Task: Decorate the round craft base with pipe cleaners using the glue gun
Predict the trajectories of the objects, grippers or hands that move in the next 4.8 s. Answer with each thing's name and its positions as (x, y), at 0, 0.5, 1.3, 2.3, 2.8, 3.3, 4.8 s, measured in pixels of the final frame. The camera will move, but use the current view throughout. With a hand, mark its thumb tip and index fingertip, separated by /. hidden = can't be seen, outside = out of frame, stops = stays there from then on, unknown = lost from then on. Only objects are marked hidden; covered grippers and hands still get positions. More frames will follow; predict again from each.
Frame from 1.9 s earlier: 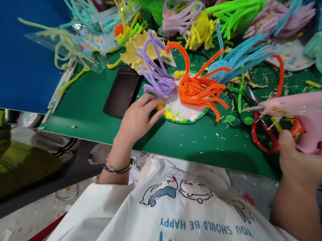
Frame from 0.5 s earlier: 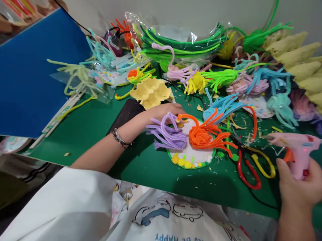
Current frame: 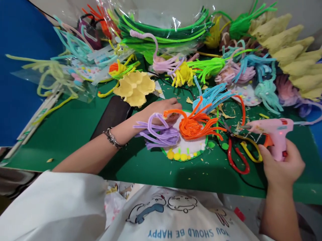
pink glue gun: (276, 133) (294, 131) outside (311, 138) (314, 140) (317, 144) (317, 144)
round craft base with pipe cleaner birds: (185, 137) (182, 137) (184, 146) (184, 146) (184, 146) (184, 146) (180, 115)
left hand: (175, 118)/(176, 119) (174, 117)/(177, 115) (166, 112)/(169, 111) (164, 63)/(159, 68) (163, 48)/(165, 10) (158, 43)/(160, 16) (179, 140)/(192, 131)
right hand: (256, 144)/(271, 136) (271, 143)/(281, 137) (304, 161)/outside (297, 151)/(308, 145) unknown

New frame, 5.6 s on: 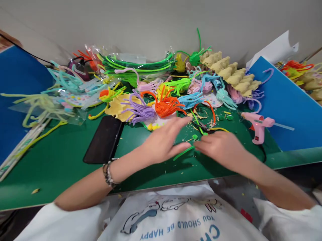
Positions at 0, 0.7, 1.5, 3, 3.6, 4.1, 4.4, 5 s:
red and yellow scissors: (207, 130) (214, 137) (208, 151) (195, 157) (196, 161) (197, 160) (196, 160) (192, 159)
green pipe cleaner: (184, 152) (187, 143) (184, 138) (181, 142) (181, 147) stops
left hand: (189, 144)/(191, 120) (184, 142)/(184, 151) (184, 138)/(181, 146) (179, 143)/(186, 150) (181, 148)/(178, 154) (179, 145)/(180, 151) (180, 145)/(182, 151) (182, 144)/(183, 155)
right hand: (202, 143)/(202, 150) (216, 142)/(218, 137) (202, 155)/(209, 152) (190, 160)/(205, 172) (194, 158)/(209, 184) (201, 160)/(208, 177) (199, 164)/(209, 175) (191, 171)/(207, 173)

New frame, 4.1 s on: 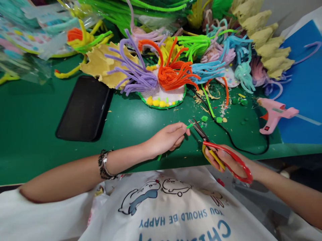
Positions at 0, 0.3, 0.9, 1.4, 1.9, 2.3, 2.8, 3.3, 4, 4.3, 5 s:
red and yellow scissors: (214, 150) (215, 150) (213, 150) (209, 150) (210, 150) (213, 149) (208, 148) (213, 148) (208, 149) (209, 150) (213, 148)
green pipe cleaner: (189, 127) (189, 126) (191, 129) (189, 131) (189, 135) (188, 124) (189, 129) (188, 123) (189, 129) (188, 129) (186, 124)
left hand: (186, 128)/(188, 135) (187, 127)/(190, 135) (191, 127)/(192, 139) (189, 129)/(190, 140) (186, 135)/(188, 144) (188, 127)/(190, 136) (190, 130)/(192, 143) (189, 126)/(191, 137) (188, 131)/(188, 143) (189, 130)/(192, 142) (185, 128)/(188, 136)
right hand: (216, 149)/(214, 164) (216, 155)/(217, 162) (206, 162)/(217, 162) (198, 152)/(217, 169) (201, 148)/(217, 168) (210, 158)/(214, 161) (196, 153)/(213, 157) (209, 156)/(212, 158) (196, 155)/(213, 158) (199, 153)/(215, 163) (208, 149)/(213, 160)

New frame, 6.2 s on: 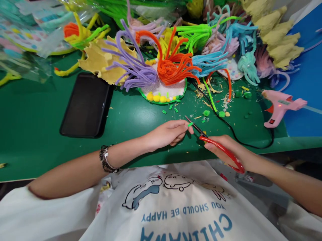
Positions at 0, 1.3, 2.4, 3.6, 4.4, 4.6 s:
green pipe cleaner: (190, 125) (193, 119) (194, 123) (193, 122) (192, 124) (189, 118)
left hand: (189, 125)/(191, 133) (191, 122)/(191, 133) (193, 126)/(196, 137) (192, 125)/(194, 138) (190, 122)/(183, 138) (187, 118)/(179, 133)
right hand: (201, 145)/(218, 151) (201, 141)/(217, 148) (204, 159)/(213, 150) (197, 159)/(207, 149) (205, 144)/(215, 152) (211, 159)/(213, 152)

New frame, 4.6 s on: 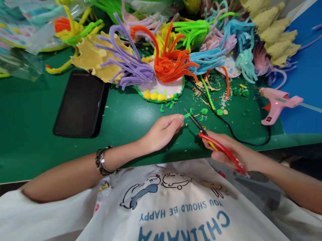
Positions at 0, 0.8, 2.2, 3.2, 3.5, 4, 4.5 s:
red and yellow scissors: (210, 139) hidden (203, 140) (201, 127) stops
green pipe cleaner: (187, 116) (187, 121) (184, 120) (184, 122) (185, 123) (203, 131) (197, 131)
left hand: (185, 116)/(177, 132) (188, 122)/(186, 137) (189, 122)/(186, 136) (183, 119)/(186, 125) (185, 122)/(186, 126) (205, 131)/(203, 138) (195, 130)/(193, 134)

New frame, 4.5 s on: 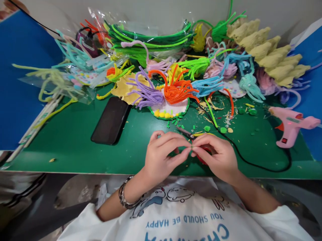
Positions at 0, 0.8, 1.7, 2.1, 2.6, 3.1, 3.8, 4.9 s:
pink glue gun: (292, 125) (292, 125) (283, 119) (245, 126) (242, 125) (243, 125) (247, 124) (245, 127)
green pipe cleaner: (192, 147) (175, 133) (184, 124) (184, 125) (184, 127) (183, 128) (169, 112) hidden
left hand: (189, 145)/(188, 149) (170, 133)/(172, 138) (181, 125)/(179, 130) (180, 126)/(178, 132) (182, 129)/(179, 136) (181, 129)/(178, 136) (167, 110)/(166, 116) (171, 110)/(171, 111)
right hand: (191, 147)/(192, 152) (268, 141)/(308, 147) (253, 129)/(279, 132) (219, 133)/(231, 145) (223, 132)/(235, 143) (222, 132)/(235, 144) (230, 128)/(240, 139) (226, 129)/(239, 142)

